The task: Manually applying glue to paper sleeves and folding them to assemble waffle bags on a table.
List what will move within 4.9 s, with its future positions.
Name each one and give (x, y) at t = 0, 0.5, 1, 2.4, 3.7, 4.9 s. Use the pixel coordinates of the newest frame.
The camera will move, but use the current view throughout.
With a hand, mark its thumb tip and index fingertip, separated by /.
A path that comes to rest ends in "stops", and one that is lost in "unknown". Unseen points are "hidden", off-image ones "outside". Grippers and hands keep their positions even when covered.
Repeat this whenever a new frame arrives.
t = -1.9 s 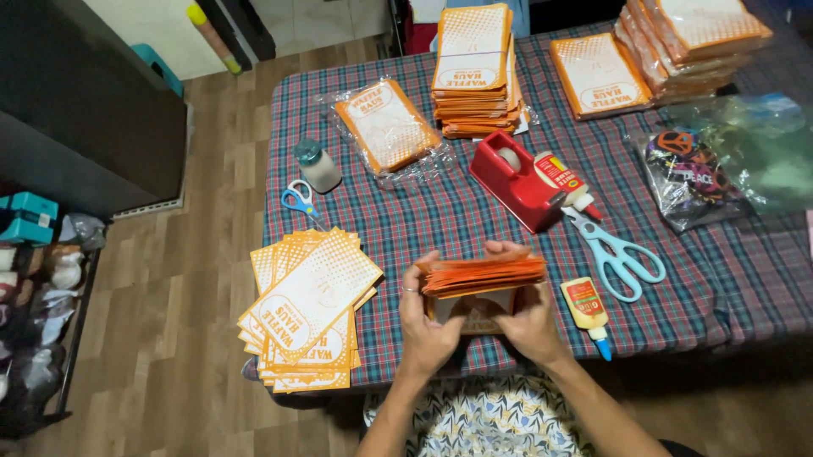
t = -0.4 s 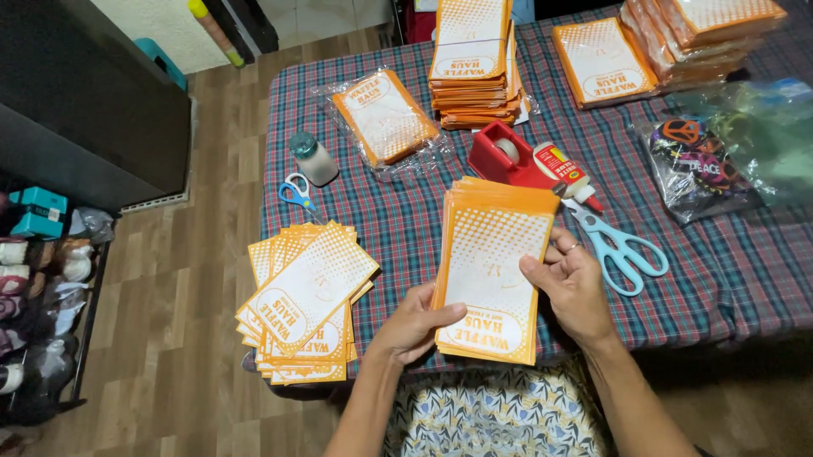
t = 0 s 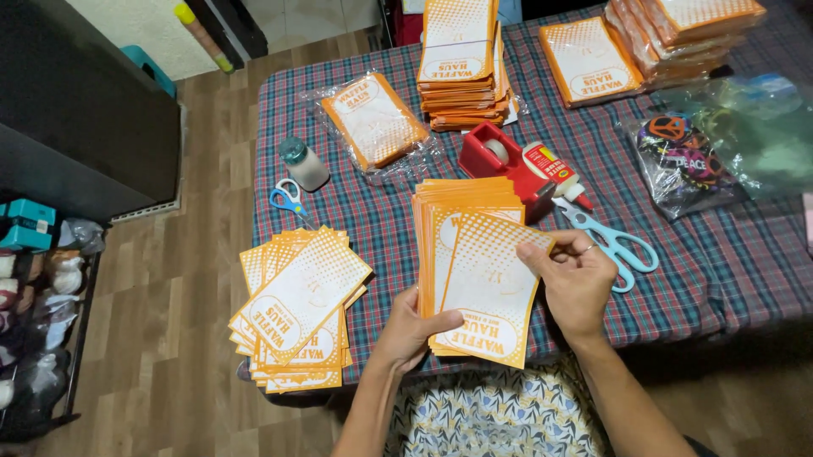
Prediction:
stack of orange waffle sleeves: (457, 248) (453, 258) (445, 250) (447, 269) (464, 278) (449, 278)
orange and white waffle sleeve: (493, 288) (510, 310) (505, 320) (514, 299) (574, 225) (476, 260)
left hand: (474, 316)/(463, 281) (459, 306)/(457, 285) (459, 324)/(449, 280) (455, 313)/(451, 274) (447, 301)/(454, 277) (451, 295)/(451, 276)
right hand: (521, 245)/(538, 235) (509, 255)/(532, 227) (511, 260)/(520, 250) (524, 243)/(533, 237) (640, 223)/(663, 236) (477, 309)/(475, 310)

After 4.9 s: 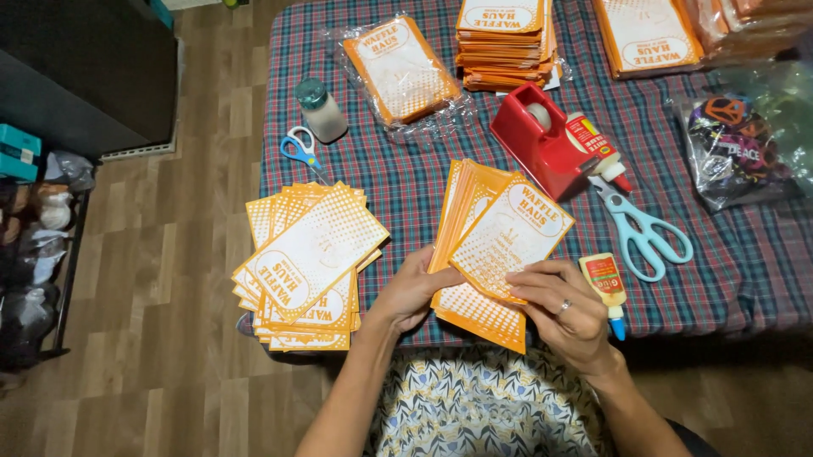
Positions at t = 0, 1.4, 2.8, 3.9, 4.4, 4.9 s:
stack of orange waffle sleeves: (473, 254) (452, 266) (465, 241) (465, 190) stops
orange and white waffle sleeve: (512, 239) (510, 240) (527, 199) hidden hidden hidden
orange and white waffle sleeve: hidden hidden hidden (463, 205) (483, 270) (482, 274)
left hand: (476, 272)/(475, 252) (500, 301)/(477, 274) (476, 257)/(435, 236) (468, 237)/(470, 246) (480, 304)/(492, 296) (509, 309)/(495, 299)
right hand: (508, 291)/(506, 292) (551, 316)/(567, 278) (549, 273)/(579, 210) (501, 245)/(499, 223) (608, 268)/(620, 241) (588, 278)/(615, 242)

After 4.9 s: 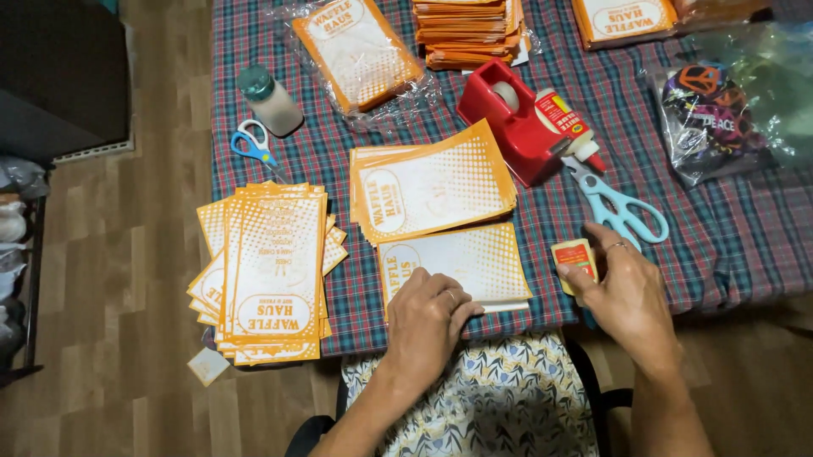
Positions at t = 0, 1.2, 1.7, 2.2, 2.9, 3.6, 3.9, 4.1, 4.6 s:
yellow glue bottle with blue tip: (575, 265) (563, 236) (552, 220) (573, 277) (448, 333) (582, 257) (588, 248) stops
left hand: (483, 306)/(468, 296) (496, 287)/(479, 229) (502, 295)/(483, 230) (501, 298)/(483, 231) (483, 260)/(488, 239) (500, 351)/(503, 342) (436, 332)/(439, 318) (421, 331)/(432, 313) (420, 326)/(432, 312)
right hand: (563, 266)/(590, 227) (549, 242)/(570, 219) (542, 223)/(562, 207) (559, 282)/(570, 264) (440, 339)/(453, 313) (570, 258)/(604, 222) (544, 305)/(532, 295) (540, 313)/(514, 295) (530, 312)/(513, 293)

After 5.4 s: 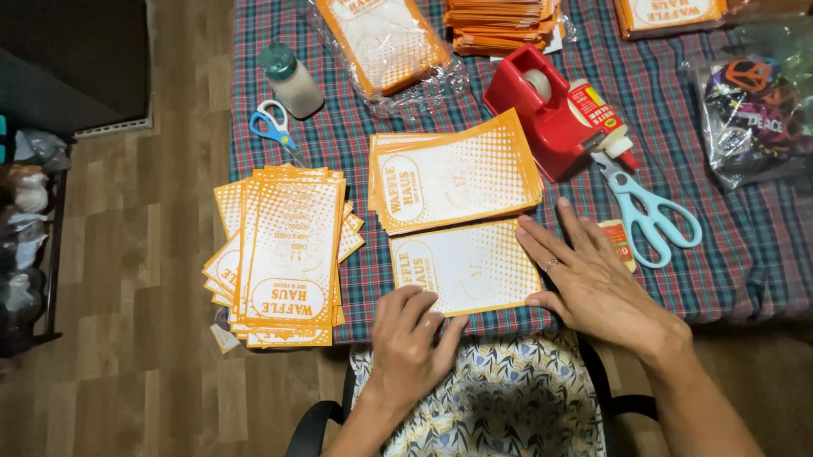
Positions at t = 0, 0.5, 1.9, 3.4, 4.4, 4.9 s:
yellow glue bottle with blue tip: (615, 244) (615, 244) (615, 244) (611, 248) (590, 239) (604, 281)
orange and white waffle sleeve: (466, 268) (465, 269) (288, 251) stops
orange and white waffle sleeve: (457, 175) (457, 175) (478, 252) (472, 273) (471, 265) (470, 264)
left hand: (467, 315)/(440, 321) (430, 269)/(407, 239) (485, 310)/(478, 286) (513, 281)/(499, 280) (525, 302)/(503, 230) (528, 300)/(502, 230)
right hand: (531, 301)/(518, 230) (529, 302)/(518, 231) (524, 296)/(516, 286) (602, 262)/(614, 228) (569, 247)/(585, 229) (591, 294)/(601, 270)

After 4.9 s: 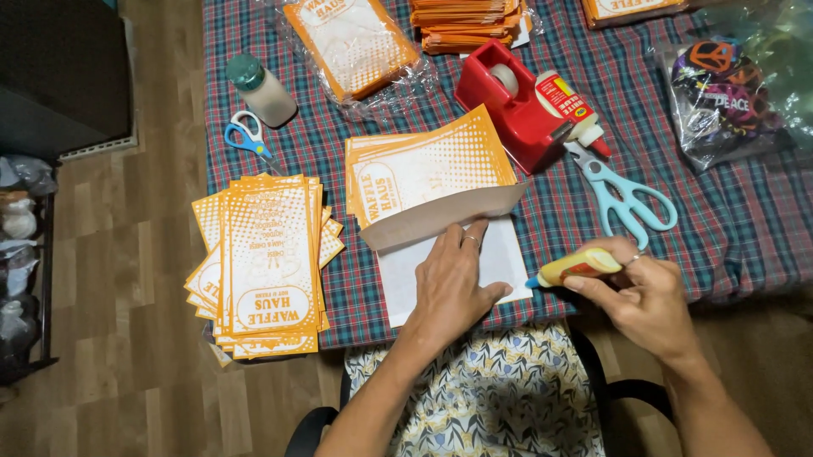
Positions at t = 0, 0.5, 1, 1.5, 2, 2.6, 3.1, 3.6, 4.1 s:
yellow glue bottle with blue tip: (577, 267) (549, 291) (430, 320) (585, 252) (574, 242) stops
orange and white waffle sleeve: (451, 259) (448, 260) (448, 256) (451, 264) (449, 268) (448, 266) (452, 271) (452, 272) (336, 270)
orange and white waffle sleeve: (433, 163) (433, 163) (433, 163) (433, 163) (433, 163) (433, 163) (433, 163) (433, 163) (437, 200)
left hand: (511, 291)/(480, 223) (485, 264)/(481, 239) (471, 247)/(485, 235) (493, 330)/(495, 323) (421, 322)/(432, 306) (431, 325)/(433, 309) (426, 268)/(438, 230) (460, 298)/(409, 258) (285, 284)/(267, 250)
right hand: (570, 281)/(579, 257) (544, 303)/(545, 283) (430, 334)/(436, 305) (590, 244)/(606, 220) (528, 310)/(510, 291) (520, 294)/(507, 271) (529, 296)/(502, 225) (496, 243)/(503, 220) (487, 200)/(473, 207)

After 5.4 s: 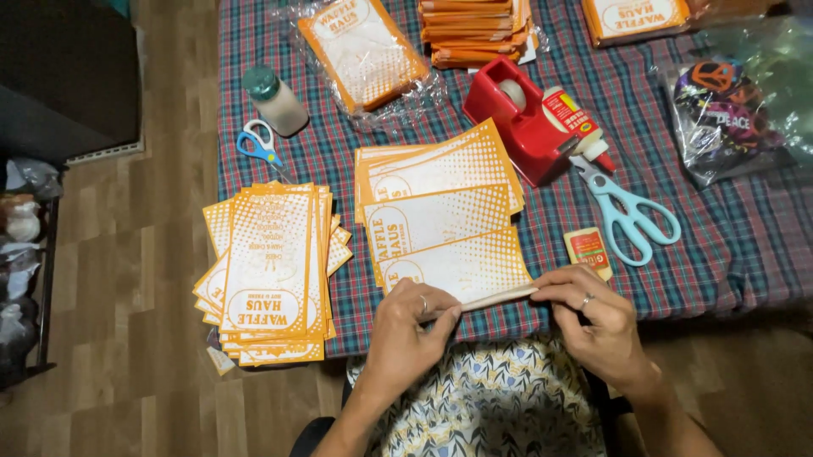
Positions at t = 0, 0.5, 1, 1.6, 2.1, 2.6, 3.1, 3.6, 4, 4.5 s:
yellow glue bottle with blue tip: (588, 254) (588, 254) (584, 261) (558, 241) (555, 237) (570, 284) (469, 329) (542, 287) (577, 258) (577, 258)
orange and white waffle sleeve: (455, 269) (454, 280) (454, 278) (453, 272) (453, 272) (452, 272) (452, 278) (450, 277) (455, 286) (452, 280)
left hand: (458, 308)/(459, 312) (500, 326)/(494, 331) (499, 288)/(486, 273) (498, 288)/(482, 233) (508, 300)/(485, 235) (506, 301)/(486, 236) (474, 264)/(482, 265) (477, 281)/(492, 266) (465, 368)/(476, 352) (422, 338)/(429, 316)
right hand: (553, 293)/(534, 295) (542, 308)/(497, 271) (581, 278)/(606, 229) (546, 254)/(554, 236) (542, 243)/(551, 230) (565, 300)/(571, 276) (459, 342)/(464, 316) (547, 296)/(559, 263) (585, 258)/(588, 238) (534, 317)/(513, 298)

